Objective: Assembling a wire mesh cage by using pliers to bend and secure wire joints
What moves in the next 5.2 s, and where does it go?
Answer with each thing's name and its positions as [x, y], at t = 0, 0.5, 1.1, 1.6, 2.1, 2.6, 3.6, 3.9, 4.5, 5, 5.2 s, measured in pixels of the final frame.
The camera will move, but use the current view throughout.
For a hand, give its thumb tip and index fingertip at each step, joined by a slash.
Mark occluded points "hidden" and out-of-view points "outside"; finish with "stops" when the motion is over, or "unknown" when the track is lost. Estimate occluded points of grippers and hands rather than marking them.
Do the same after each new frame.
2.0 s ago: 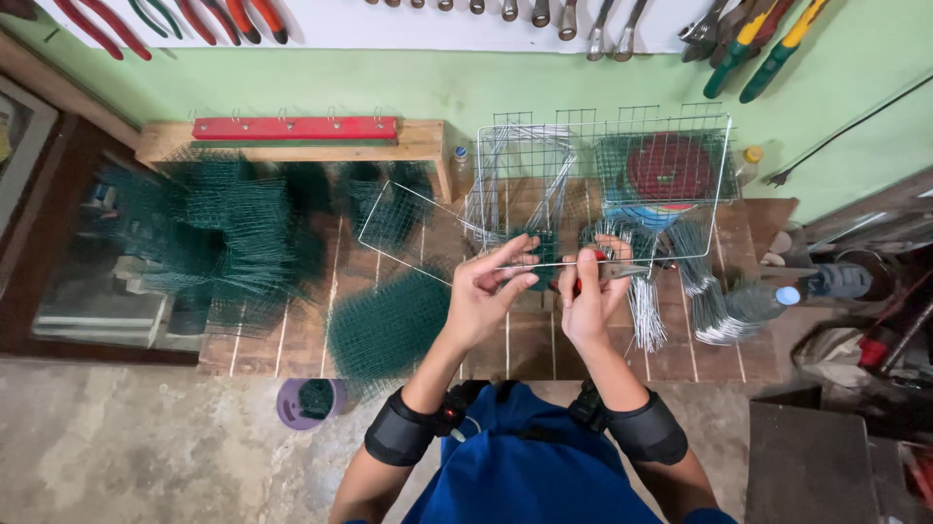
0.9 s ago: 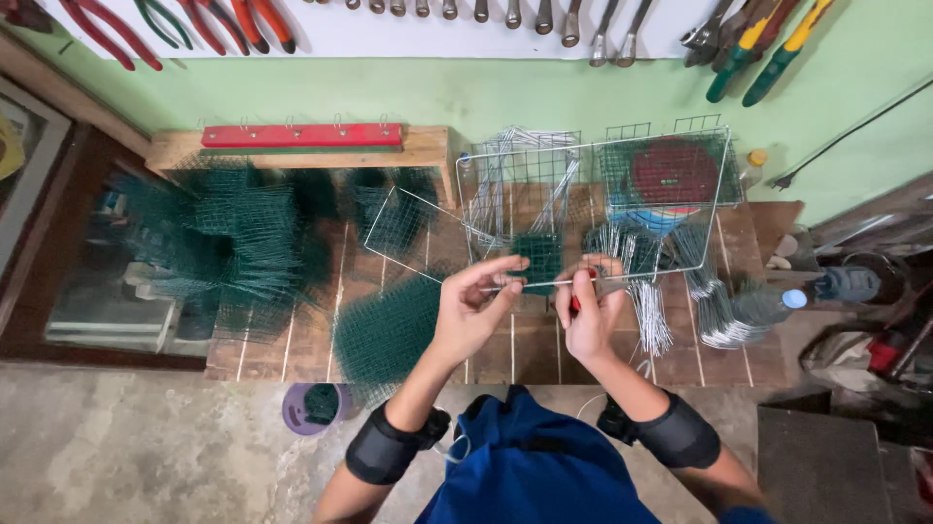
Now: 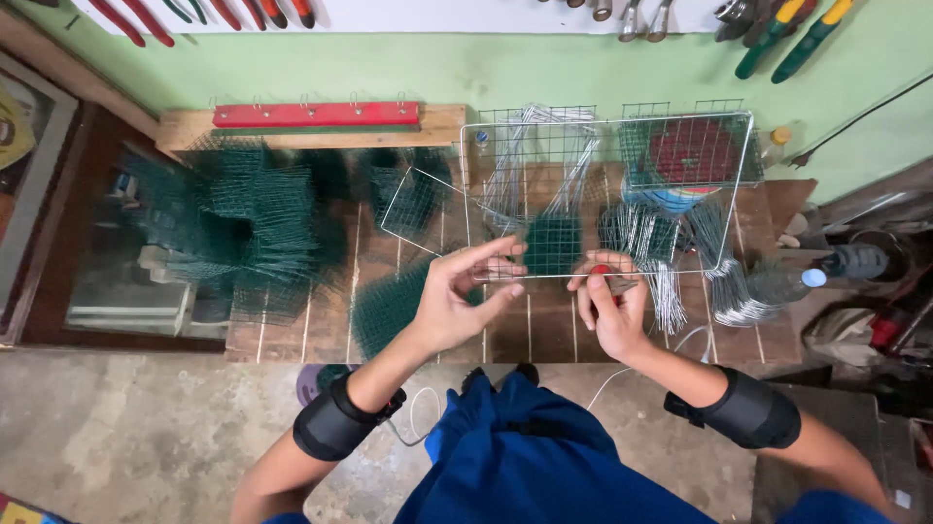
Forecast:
wire mesh panel with silver rectangular frame: [605, 194] [557, 185] [510, 179] [503, 188] [508, 179] [507, 177] [497, 185] [506, 183] [513, 183] [503, 189] [503, 187]
red-handled needle-nose pliers: [608, 279] [608, 279] [609, 270] [596, 277] [595, 276] [596, 276] [579, 287] [587, 286] [596, 277] [584, 284] [583, 287]
left hand: [515, 286]/[517, 238] [471, 264]/[464, 222] [465, 276]/[452, 232] [448, 273]/[439, 239] [452, 274]/[435, 224] [460, 273]/[436, 220] [448, 257]/[431, 226] [450, 257]/[434, 226] [472, 272]/[465, 225] [467, 264]/[461, 231] [467, 261]/[463, 230]
right hand: [596, 276]/[591, 254] [607, 266]/[603, 236] [601, 247]/[603, 226] [585, 257]/[586, 241] [590, 253]/[589, 241] [590, 254]/[589, 242] [571, 265]/[572, 252] [579, 262]/[580, 249] [588, 255]/[587, 244] [574, 260]/[577, 252] [573, 262]/[577, 253]

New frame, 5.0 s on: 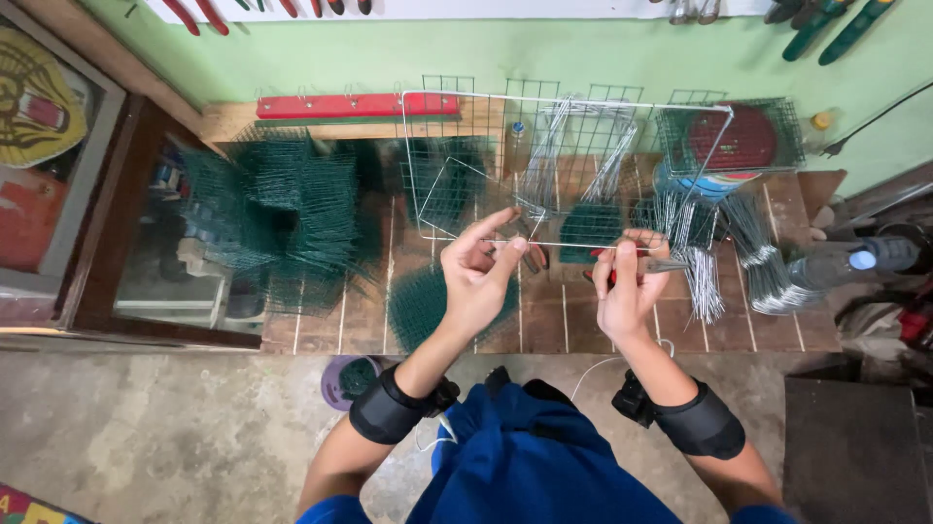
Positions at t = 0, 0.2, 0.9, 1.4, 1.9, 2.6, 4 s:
wire mesh panel with silver rectangular frame: [558, 170] [558, 168] [561, 160] [574, 163] [590, 163] [615, 158] [631, 155]
red-handled needle-nose pliers: [637, 268] [636, 270] [642, 269] [647, 273] [681, 263] [696, 262] [706, 267]
left hand: [522, 245]/[515, 211] [520, 242]/[516, 211] [538, 247]/[520, 200] [542, 236]/[530, 201] [592, 258]/[578, 212] [614, 238]/[607, 208] [638, 237]/[629, 203]
right hand: [628, 243]/[630, 235] [627, 245]/[630, 237] [634, 245]/[634, 234] [641, 247]/[643, 238] [674, 241]/[672, 231] [689, 238]/[690, 230] [701, 241]/[701, 233]

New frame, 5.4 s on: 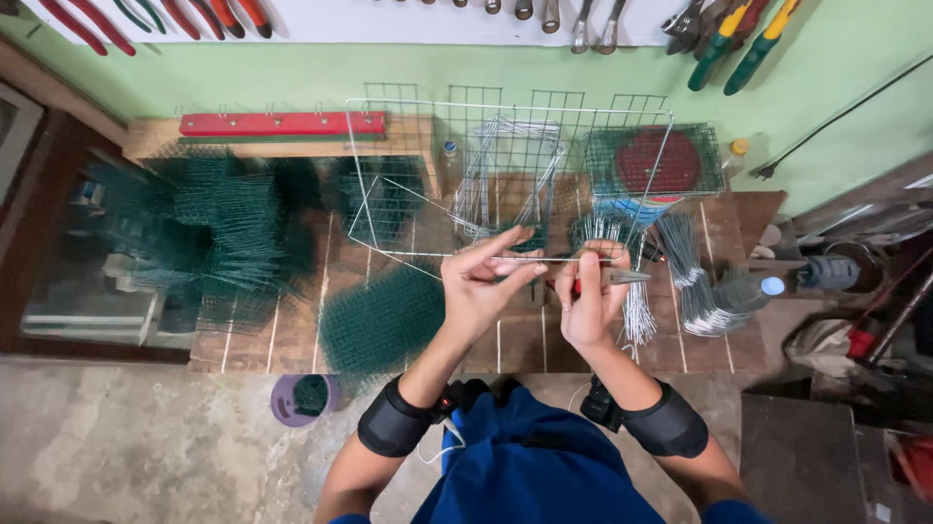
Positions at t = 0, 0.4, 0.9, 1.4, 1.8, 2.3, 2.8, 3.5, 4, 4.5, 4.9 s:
wire mesh panel with silver rectangular frame: [506, 179] [508, 183] [508, 175] [508, 177] [505, 176] [508, 176] [505, 179] [466, 175] [429, 186] [416, 178] [405, 174]
red-handled needle-nose pliers: [599, 279] [593, 279] [593, 278] [591, 281] [597, 276] [594, 283] [595, 281] [576, 276] [564, 283] [545, 280] [535, 278]
left hand: [535, 271]/[522, 225] [530, 258]/[522, 235] [530, 259]/[515, 214] [519, 254]/[516, 219] [539, 269]/[537, 225] [543, 262]/[523, 212] [543, 266]/[527, 214] [509, 260]/[501, 223] [482, 262]/[474, 221] [466, 257]/[457, 216] [456, 257]/[446, 213]
right hand: [590, 257]/[590, 249] [584, 256]/[585, 248] [586, 256]/[586, 247] [585, 259]/[586, 249] [589, 254]/[589, 247] [585, 259]/[584, 252] [585, 262]/[585, 254] [561, 259]/[565, 235] [519, 270]/[532, 258] [503, 265]/[517, 254] [492, 264]/[508, 253]

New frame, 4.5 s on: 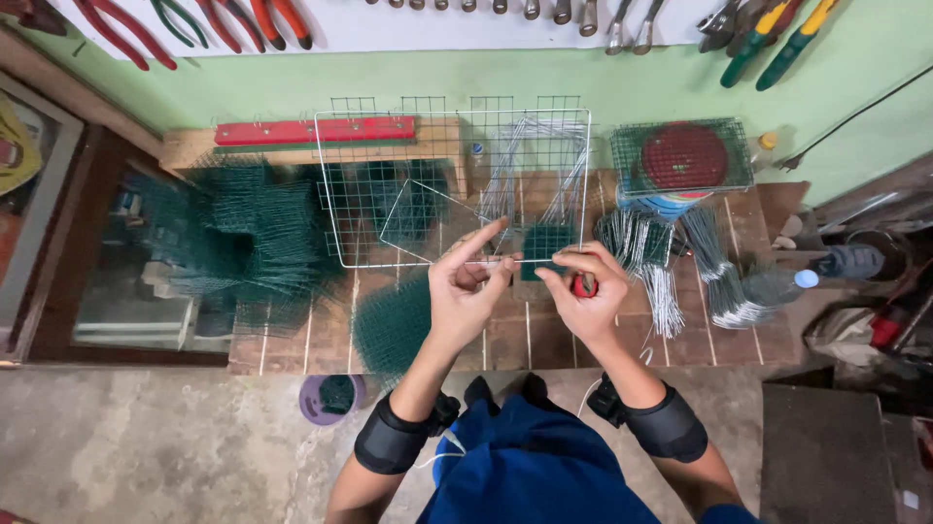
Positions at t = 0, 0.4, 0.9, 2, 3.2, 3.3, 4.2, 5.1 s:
wire mesh panel with silver rectangular frame: [456, 185] [447, 181] [456, 180] [452, 177] [448, 179] [447, 180] stops
red-handled needle-nose pliers: [585, 284] [575, 282] [579, 269] [597, 274] [588, 256] [587, 256] [603, 248] [601, 249]
left hand: [508, 263]/[499, 222] [500, 263]/[489, 220] [511, 260]/[505, 223] [510, 253]/[485, 204] [507, 256]/[505, 225] [507, 257]/[504, 224] stops
right hand: [541, 269]/[556, 258] [531, 268]/[548, 257] [545, 257]/[559, 257] [554, 261]/[569, 257] [545, 252]/[569, 249] [546, 251]/[570, 251] [563, 241]/[592, 218] [572, 245]/[580, 231]

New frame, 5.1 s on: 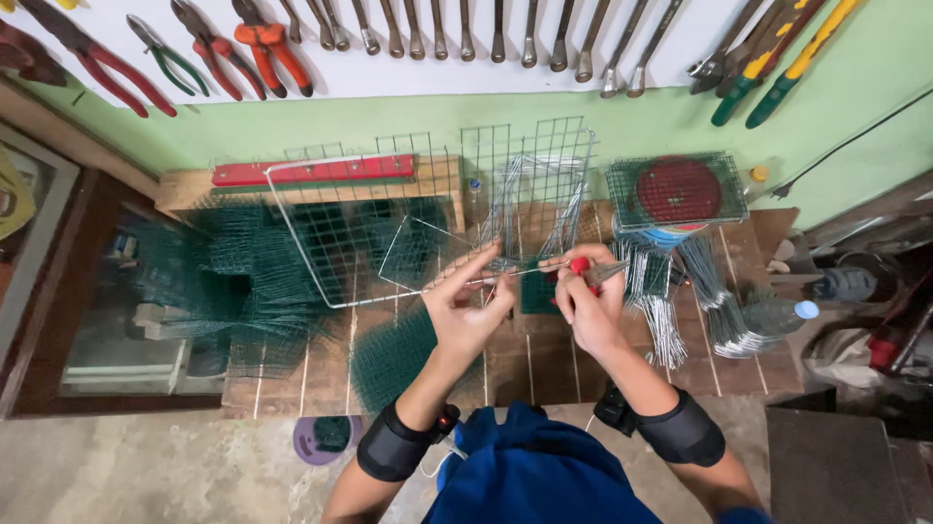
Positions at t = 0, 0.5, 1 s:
red-handled needle-nose pliers: [593, 274] [593, 286] [603, 290]

